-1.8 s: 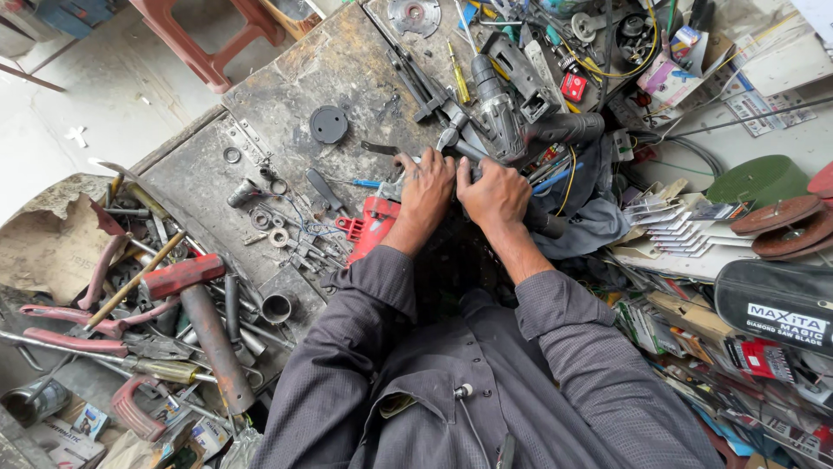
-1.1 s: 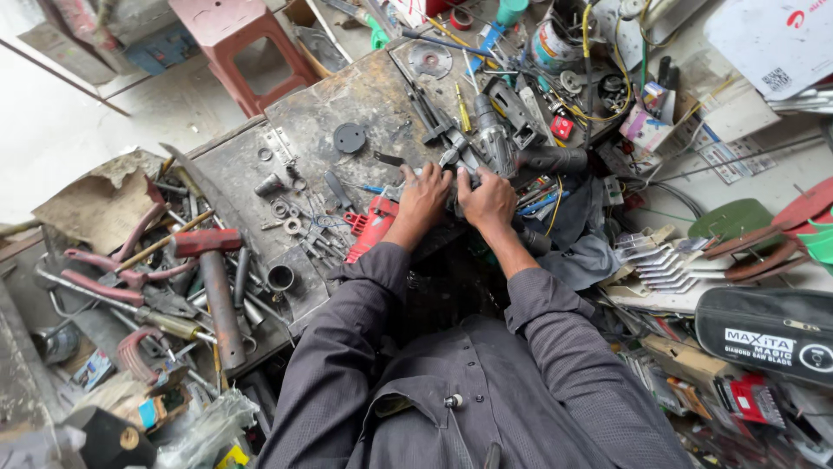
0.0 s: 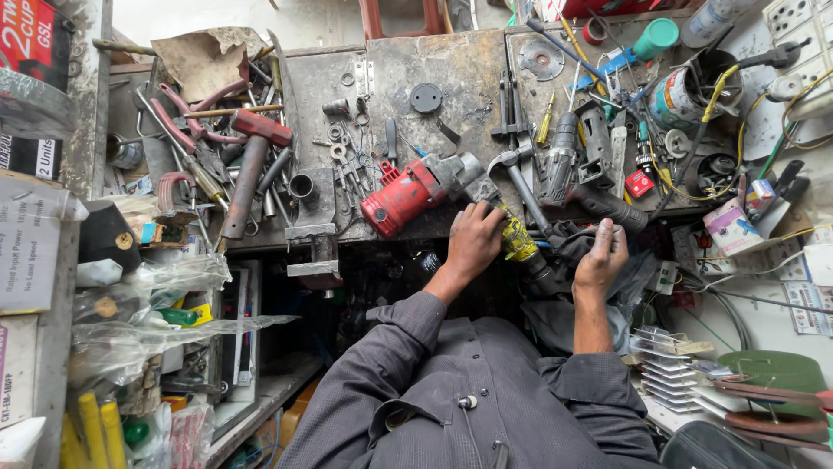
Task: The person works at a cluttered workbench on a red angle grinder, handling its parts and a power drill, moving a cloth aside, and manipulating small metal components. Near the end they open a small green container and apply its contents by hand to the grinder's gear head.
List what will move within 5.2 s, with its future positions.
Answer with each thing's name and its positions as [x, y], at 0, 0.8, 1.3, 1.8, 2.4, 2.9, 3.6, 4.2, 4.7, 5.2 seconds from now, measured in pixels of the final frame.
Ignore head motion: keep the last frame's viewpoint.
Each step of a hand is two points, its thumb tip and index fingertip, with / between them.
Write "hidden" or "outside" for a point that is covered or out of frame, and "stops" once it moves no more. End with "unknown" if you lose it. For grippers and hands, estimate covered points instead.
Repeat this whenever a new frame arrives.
red power tool with grey gear head and yellow-taped barrel: [456, 186] [458, 181] [458, 183] [459, 183] [459, 183] [459, 183] [465, 188] [463, 213] [449, 187] [428, 177]
dark cloth rag: [570, 245] [567, 223] [575, 227] [616, 151] [594, 137] [598, 149] stops
left hand: [505, 225]/[501, 219] [494, 228]/[495, 217] [508, 235]/[506, 227] [425, 138]/[416, 137] [374, 137]/[372, 129] [389, 130]/[382, 121] [465, 132]/[440, 149] [417, 176]/[418, 170] [420, 235]/[401, 215] [419, 219]/[394, 205]
right hand: [611, 222]/[591, 234] [596, 197]/[584, 209] [603, 199]/[592, 211] [612, 129]/[630, 139] [566, 132]/[601, 116] [588, 148]/[615, 139] [496, 251]/[520, 221] [500, 241]/[522, 213] [480, 147]/[477, 128] [440, 154]/[432, 128]

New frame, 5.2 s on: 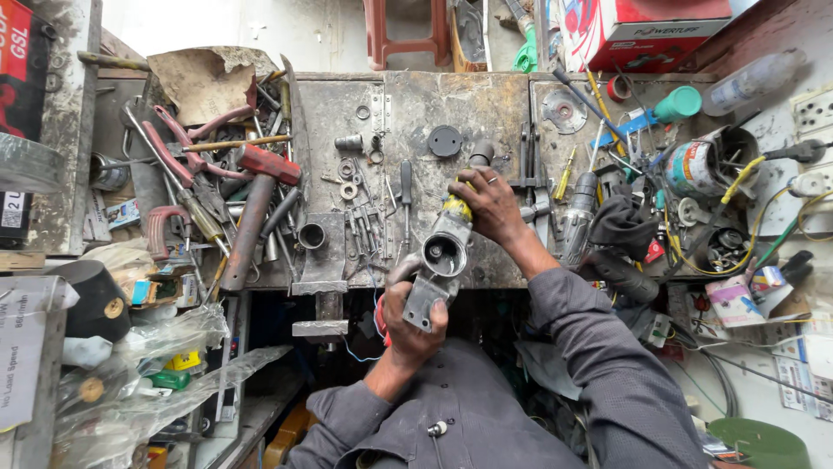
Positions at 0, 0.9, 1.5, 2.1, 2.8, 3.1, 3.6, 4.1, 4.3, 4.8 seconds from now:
red power tool with grey gear head and yellow-taped barrel: [448, 242] [461, 278] [472, 284] [472, 284] [471, 281] [470, 281] stops
dark cloth rag: [622, 225] [622, 225] [622, 225] [622, 225] [622, 225] [622, 225] [611, 226] [561, 299] [590, 306] [534, 292]
left hand: [441, 296]/[415, 279] [477, 348]/[445, 326] [486, 348]/[455, 330] [476, 349]/[449, 330] [446, 336]/[441, 312] [442, 344]/[432, 309] [435, 317]/[419, 285] [558, 331]/[567, 292] [557, 336]/[573, 309] [527, 311]/[530, 299]
right hand: [457, 209]/[452, 185] [475, 229]/[459, 212] [484, 239]/[463, 218] [467, 332]/[470, 303] [471, 311]/[469, 302] [490, 315]/[487, 300] [591, 242]/[622, 221] [555, 327]/[573, 295] [586, 326]/[602, 305] [574, 303]/[567, 271]

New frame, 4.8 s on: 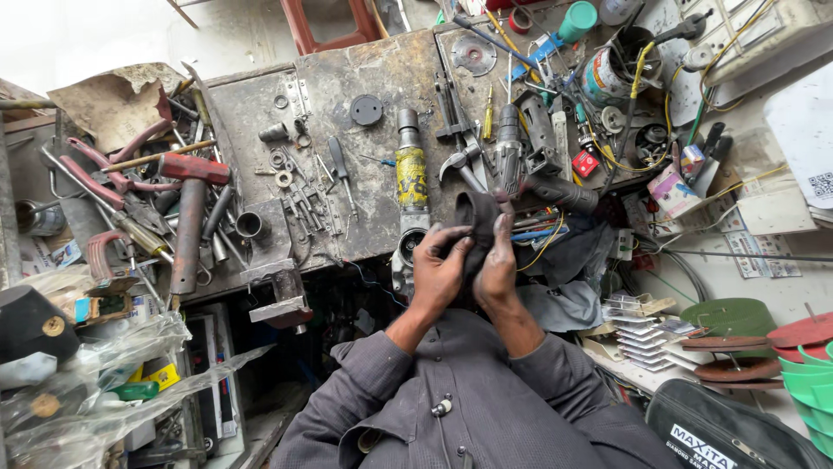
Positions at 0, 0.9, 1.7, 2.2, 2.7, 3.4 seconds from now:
dark cloth rag: [478, 224] [371, 197] [350, 219] stops
small green container: [574, 25] [574, 25] [573, 13] [437, 200] [395, 262] [404, 269]
green container lid: [583, 14] [583, 14] [511, 124] [465, 196] [424, 269] [446, 297]
left hand: [469, 239]/[469, 228] [352, 183]/[356, 186] [348, 293]/[334, 285] [424, 218]/[409, 192] [377, 235]/[407, 251] [376, 234]/[405, 250]
right hand: [509, 219]/[497, 193] [528, 146]/[520, 137] [555, 21]/outside [453, 178]/[446, 182] [369, 280]/[386, 240] [424, 312]/[404, 261]

